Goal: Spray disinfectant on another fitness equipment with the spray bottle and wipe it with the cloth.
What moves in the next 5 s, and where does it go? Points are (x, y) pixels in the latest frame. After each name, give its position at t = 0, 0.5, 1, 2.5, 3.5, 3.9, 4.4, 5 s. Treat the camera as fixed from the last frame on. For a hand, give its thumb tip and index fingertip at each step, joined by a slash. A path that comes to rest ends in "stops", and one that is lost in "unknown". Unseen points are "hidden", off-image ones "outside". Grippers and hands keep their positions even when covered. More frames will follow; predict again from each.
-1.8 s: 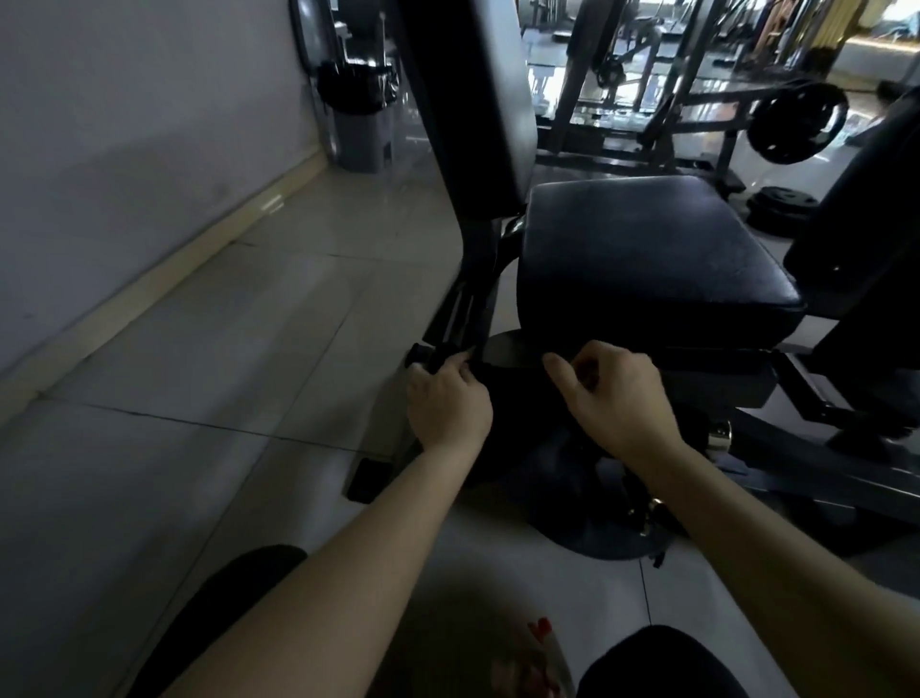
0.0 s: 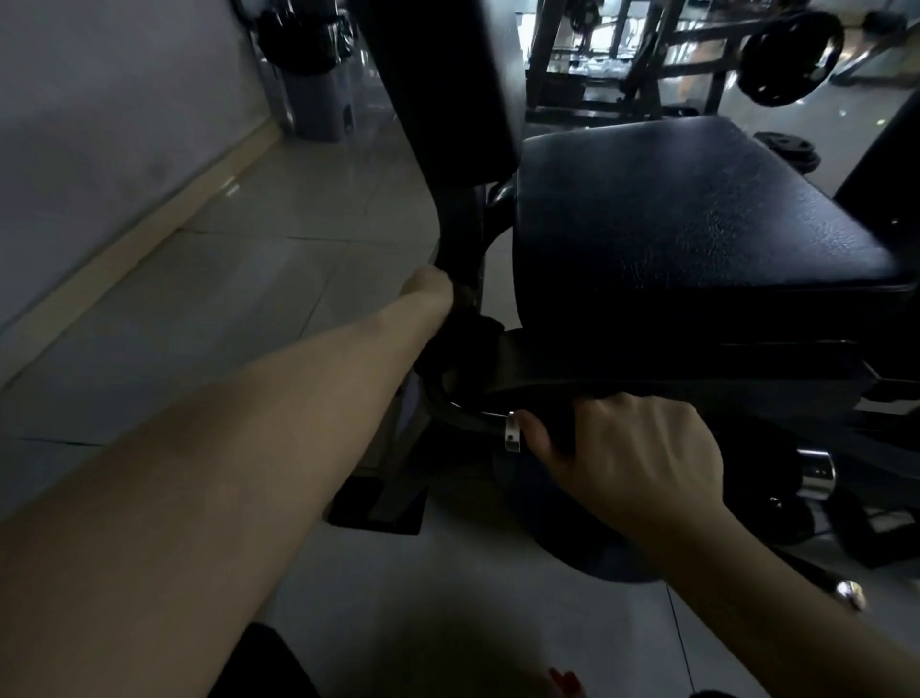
black cloth: hidden (453, 403) (456, 387) (435, 393) (434, 390) (428, 401) (448, 372) (462, 419)

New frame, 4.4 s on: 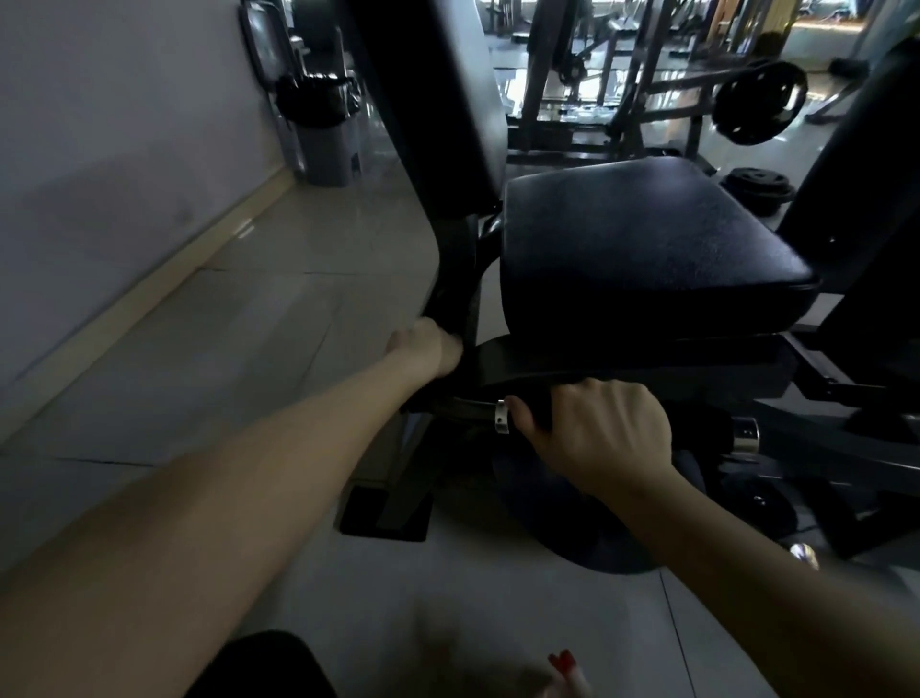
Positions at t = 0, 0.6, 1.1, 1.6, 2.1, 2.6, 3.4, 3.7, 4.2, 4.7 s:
black cloth: (448, 377) (460, 410) (441, 398) (448, 396) (447, 363) (434, 359) (490, 430) (445, 414) (486, 355) (690, 429)
left hand: (451, 339)/(436, 351) (480, 374)/(489, 400) (453, 371)/(472, 405) (451, 344)/(432, 358) (453, 328)/(447, 335) (447, 316)/(443, 330) (520, 394)/(557, 443) (494, 373)/(499, 406) (533, 390)/(503, 413) (666, 414)/(680, 399)
right hand: (505, 396)/(572, 429) (511, 394)/(572, 435) (509, 393)/(568, 429) (511, 394)/(567, 425) (508, 392)/(565, 418) (508, 393)/(568, 423) (541, 382)/(564, 408) (621, 419)/(660, 420) (675, 434)/(666, 408) (692, 447)/(694, 387)

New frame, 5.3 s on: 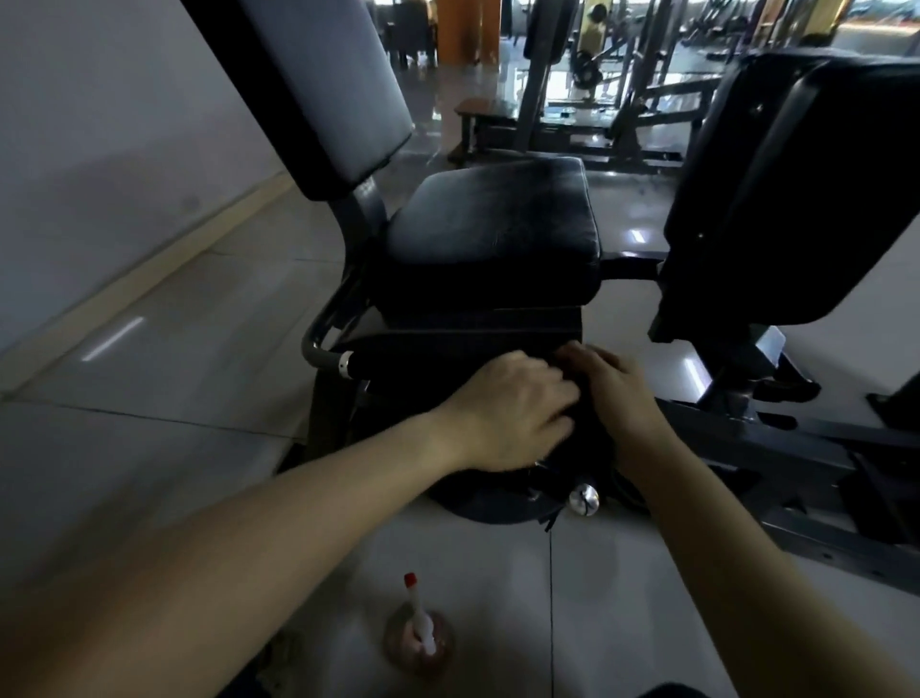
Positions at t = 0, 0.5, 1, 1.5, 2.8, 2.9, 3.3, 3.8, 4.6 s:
black cloth: (578, 417) (454, 433) (457, 425) (486, 470) (411, 595) (421, 596) (433, 562) (398, 505) (394, 513)
pink spray bottle with white and red nozzle: (420, 633) (420, 633) (420, 633) (420, 633) (454, 631) (477, 614) (492, 563) (483, 586) (494, 606)
left hand: (563, 410)/(543, 416) (441, 371)/(439, 343) (425, 380)/(411, 399) (475, 423)/(490, 427) (474, 531)/(454, 549) (482, 527)/(460, 542) (503, 519)/(465, 520) (443, 511)/(432, 481) (439, 517)/(428, 487)
right hand: (563, 349)/(545, 360) (472, 400)/(448, 409) (479, 406)/(459, 400) (525, 439)/(496, 425) (452, 597)/(458, 583) (452, 620)/(460, 546) (461, 573)/(482, 501) (495, 482)/(494, 507) (490, 498)/(493, 512)

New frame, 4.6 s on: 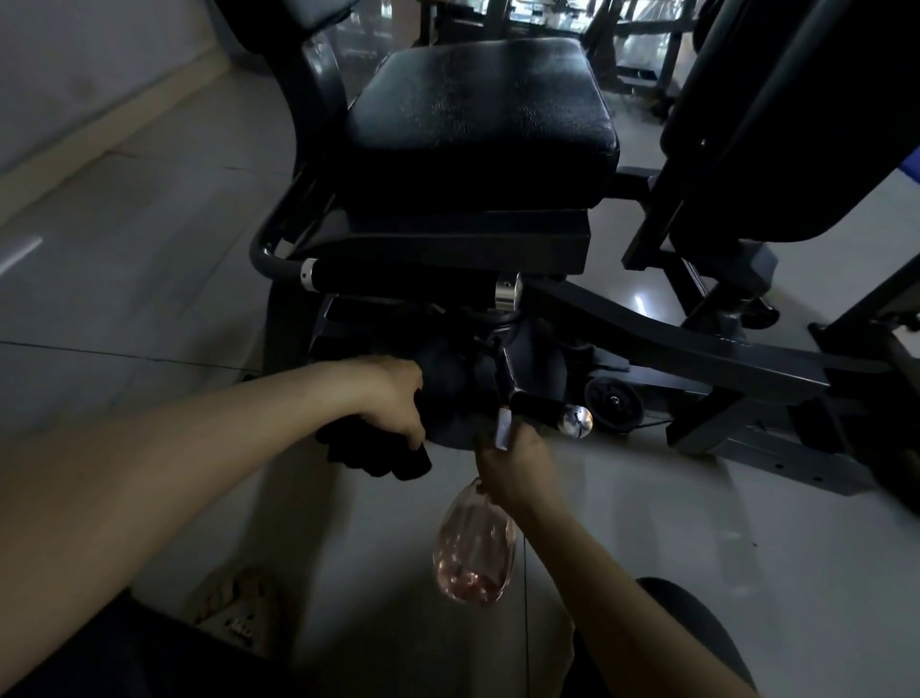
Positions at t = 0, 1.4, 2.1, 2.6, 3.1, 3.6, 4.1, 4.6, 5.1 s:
black cloth: (374, 443) (454, 460) (439, 469) (423, 457) (401, 445) (411, 444) (431, 461) (446, 471) (462, 460)
pink spray bottle with white and red nozzle: (479, 530) (594, 633) (688, 550) (686, 492) (638, 451) (633, 481) (568, 569) (582, 607) (573, 603)
left hand: (424, 446)/(411, 415) (496, 456)/(491, 436) (481, 457)/(492, 434) (462, 444)/(474, 421) (442, 427)/(448, 406) (448, 429)/(454, 408) (467, 448)/(469, 431) (484, 462)/(485, 444) (503, 449)/(503, 432)
right hand: (478, 425)/(479, 439) (576, 498)/(581, 511) (630, 442)/(613, 474) (605, 405)/(602, 432) (586, 383)/(578, 394) (585, 398)/(574, 417) (518, 515)/(532, 501) (527, 527)/(542, 513) (526, 483)/(545, 476)

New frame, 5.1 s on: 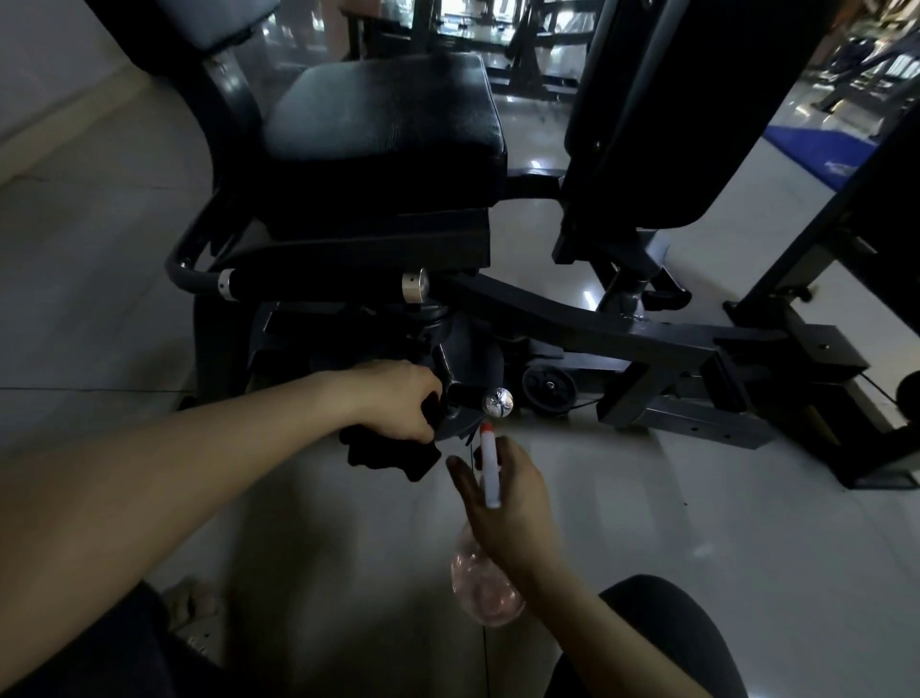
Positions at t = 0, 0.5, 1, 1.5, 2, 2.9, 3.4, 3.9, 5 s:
black cloth: (394, 449) (363, 443) (342, 456) (363, 458) (473, 472) (453, 406) (451, 405) (472, 403) (480, 429)
pink spray bottle with white and red nozzle: (487, 558) (444, 541) (408, 537) (396, 581) stops
left hand: (432, 435)/(432, 419) (402, 426)/(401, 414) (409, 422)/(383, 405) (414, 427)/(407, 420) (465, 473)/(491, 442) (451, 394)/(434, 391) (444, 392)/(443, 370) (452, 392)/(455, 382) (477, 380)/(478, 381)
right hand: (453, 462)/(472, 456) (432, 441)/(448, 442) (393, 513)/(413, 522) (423, 556)/(410, 530) (507, 444)/(497, 442) (470, 381)/(474, 383) (469, 402)/(483, 383) (493, 368)/(488, 381) (512, 374)/(497, 386)

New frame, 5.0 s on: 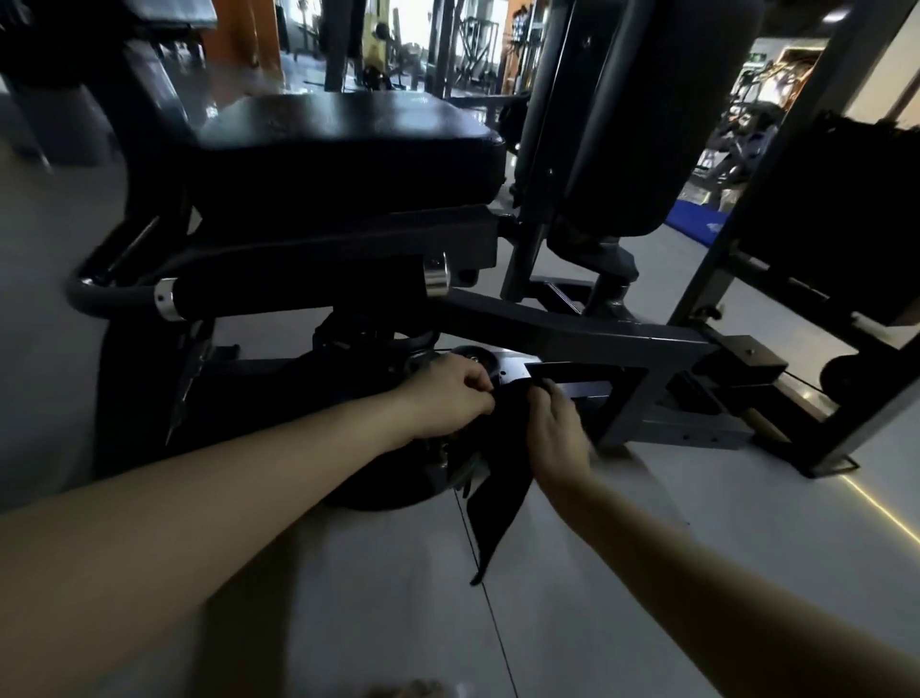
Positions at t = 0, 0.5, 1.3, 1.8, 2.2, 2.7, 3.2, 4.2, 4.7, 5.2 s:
black cloth: (503, 461) (516, 467) (489, 441) (494, 440) (489, 435) (508, 433) (491, 435) (535, 430) (516, 445) (506, 444)
left hand: (490, 402)/(491, 403) (487, 413)/(485, 420) (471, 408)/(472, 411) (493, 398)/(489, 405) (483, 403)/(494, 403) (506, 397)/(500, 402) (493, 419)/(503, 407) (489, 413)/(507, 399) (480, 401)/(495, 415) (493, 408)/(499, 416)
right hand: (530, 388)/(513, 406) (506, 387)/(510, 400) (493, 423)/(493, 399) (525, 380)/(503, 394) (493, 414)/(521, 405) (542, 402)/(514, 407) (516, 380)/(524, 401) (568, 411)/(540, 402) (536, 392)/(523, 412) (504, 451)/(510, 404)

